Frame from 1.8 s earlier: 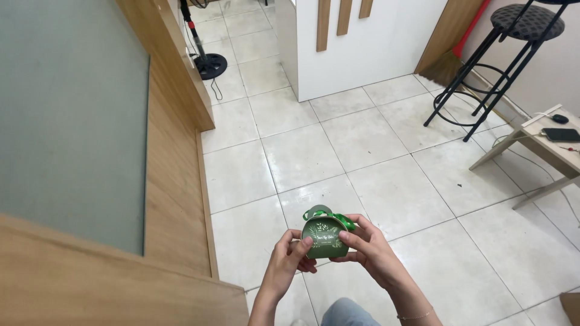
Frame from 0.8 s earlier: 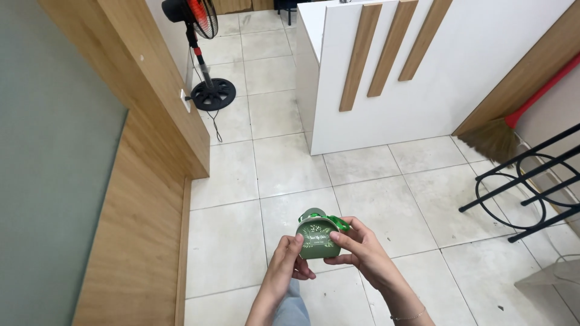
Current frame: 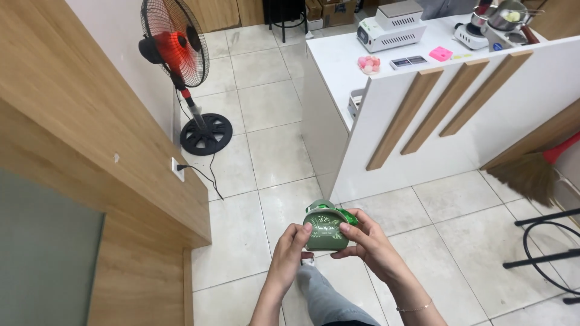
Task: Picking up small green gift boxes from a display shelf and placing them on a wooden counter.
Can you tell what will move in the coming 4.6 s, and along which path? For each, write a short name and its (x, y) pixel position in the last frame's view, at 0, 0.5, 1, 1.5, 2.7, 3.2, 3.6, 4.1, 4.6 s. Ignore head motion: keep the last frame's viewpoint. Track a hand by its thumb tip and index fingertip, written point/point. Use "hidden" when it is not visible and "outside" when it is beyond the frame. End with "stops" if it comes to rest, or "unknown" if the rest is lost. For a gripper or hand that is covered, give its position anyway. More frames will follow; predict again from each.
green gift box with ribbon: (325, 228) (295, 133) (283, 88) (280, 54) (318, 1) outside outside outside outside
left hand: (305, 224)/(311, 237) (278, 101)/(285, 114) (264, 53)/(273, 68) (259, 14)/(263, 27) outside outside outside outside outside
right hand: (345, 222)/(336, 217) (301, 96)/(300, 95) (285, 42)/(286, 46) (273, 10)/(277, 12) outside outside outside outside outside

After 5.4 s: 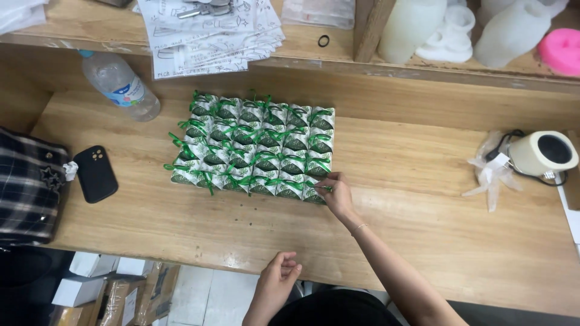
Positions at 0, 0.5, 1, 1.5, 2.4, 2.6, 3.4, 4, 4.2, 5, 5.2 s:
green gift box with ribbon: (316, 189) (313, 196) (319, 204) (319, 204) hidden hidden hidden hidden hidden hidden hidden
left hand: (300, 266)/(294, 255) (302, 267)/(294, 258) (300, 324)/(288, 314) outside outside outside unknown
right hand: (317, 190)/(318, 185) (314, 195)/(317, 186) (304, 259)/(298, 241) outside outside outside unknown

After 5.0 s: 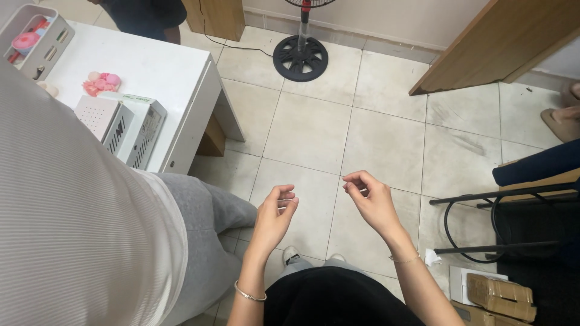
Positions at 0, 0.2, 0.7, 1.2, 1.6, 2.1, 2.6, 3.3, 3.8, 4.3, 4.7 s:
left hand: (296, 199)/(292, 187) (297, 199)/(295, 189) (302, 200)/(300, 191) (303, 198)/(301, 190) (300, 193)/(297, 185) (299, 123)/(296, 119) (280, 33)/(268, 32) outside outside outside outside
right hand: (348, 183)/(344, 181) (352, 186)/(348, 183) (354, 185)/(350, 182) (351, 184)/(347, 181) (350, 181)/(346, 178) (344, 101)/(340, 100) outside outside outside outside outside

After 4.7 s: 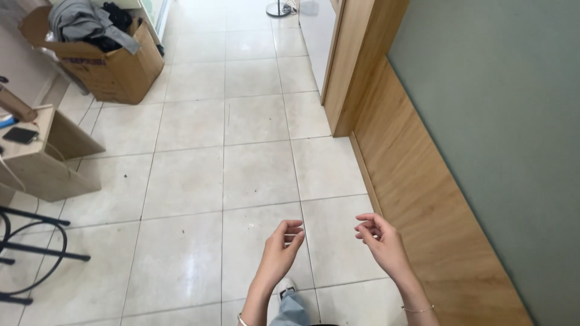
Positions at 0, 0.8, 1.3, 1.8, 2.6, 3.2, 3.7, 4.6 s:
left hand: (302, 232)/(301, 223) (296, 79)/(295, 79) (282, 44)/(283, 44) outside outside outside outside outside
right hand: (361, 226)/(358, 219) (329, 67)/(326, 68) (316, 31)/(314, 33) outside outside outside outside outside

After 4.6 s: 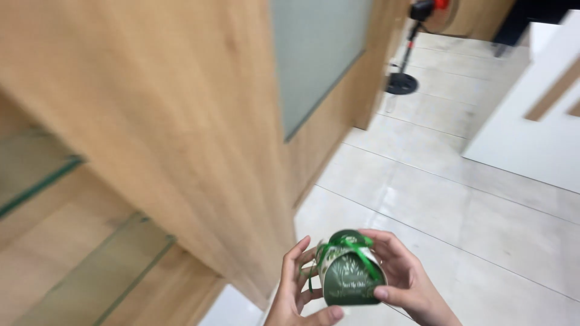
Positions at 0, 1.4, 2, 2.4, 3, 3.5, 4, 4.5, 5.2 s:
green gift box with ribbon: (349, 271) (475, 126) (489, 78) (494, 58) (479, 20) (488, 4) outside outside outside
left hand: (339, 309)/(309, 241) (462, 120)/(462, 110) (481, 76)/(474, 73) (490, 52)/(480, 52) (479, 10)/(476, 13) outside/(485, 5) outside outside outside
right hand: (373, 292)/(358, 234) (495, 111)/(485, 110) (502, 58)/(491, 61) (504, 42)/(496, 46) (486, 11)/(482, 13) outside outside outside outside

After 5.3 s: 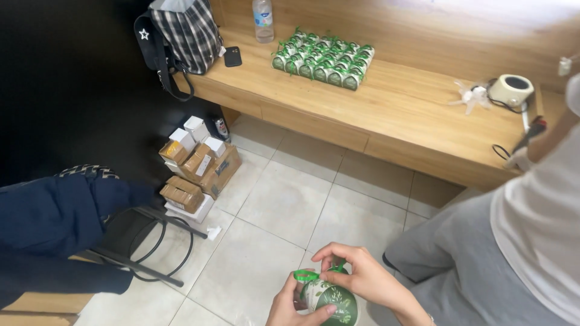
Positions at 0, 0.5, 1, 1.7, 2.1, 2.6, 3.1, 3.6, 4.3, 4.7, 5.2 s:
green gift box with ribbon: (330, 300) (283, 180) (282, 94) (310, 56) (312, 59) (321, 73) (309, 72) (309, 72) hidden hidden hidden
left hand: (329, 309)/(314, 274) (282, 189)/(275, 167) (272, 102)/(265, 95) (304, 64)/(298, 65) (308, 62)/(305, 63) (315, 80)/(313, 80) (300, 81)/(297, 83) (255, 74)/(254, 76) (190, 100)/(185, 105) (196, 174)/(188, 184) outside
right hand: (322, 280)/(315, 266) (290, 162)/(290, 153) (290, 85)/(288, 83) (317, 45)/(315, 42) (317, 52)/(316, 49) (326, 63)/(326, 61) (318, 60)/(320, 56) (283, 52)/(281, 50) (192, 70)/(189, 73) (170, 146)/(166, 153) outside

